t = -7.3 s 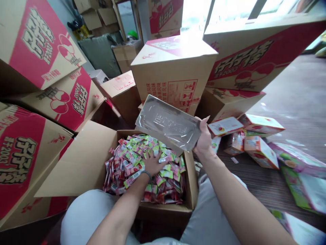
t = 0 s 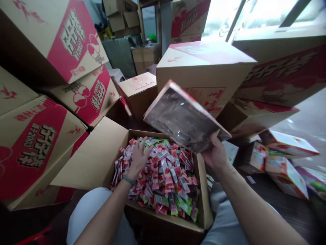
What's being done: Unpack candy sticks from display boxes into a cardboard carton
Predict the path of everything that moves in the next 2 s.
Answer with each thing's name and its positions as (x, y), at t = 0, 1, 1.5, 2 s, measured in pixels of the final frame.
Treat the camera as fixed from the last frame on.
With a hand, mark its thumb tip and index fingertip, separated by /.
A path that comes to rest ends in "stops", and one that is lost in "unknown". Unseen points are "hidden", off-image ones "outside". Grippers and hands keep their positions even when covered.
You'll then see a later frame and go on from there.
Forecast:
orange and white candy display box: (185, 118) outside outside hidden
left hand: (151, 147)/(146, 139) (180, 190)/(179, 173) unknown

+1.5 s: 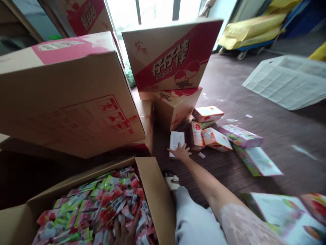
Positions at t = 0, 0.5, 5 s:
green candy display box: (177, 144) hidden outside

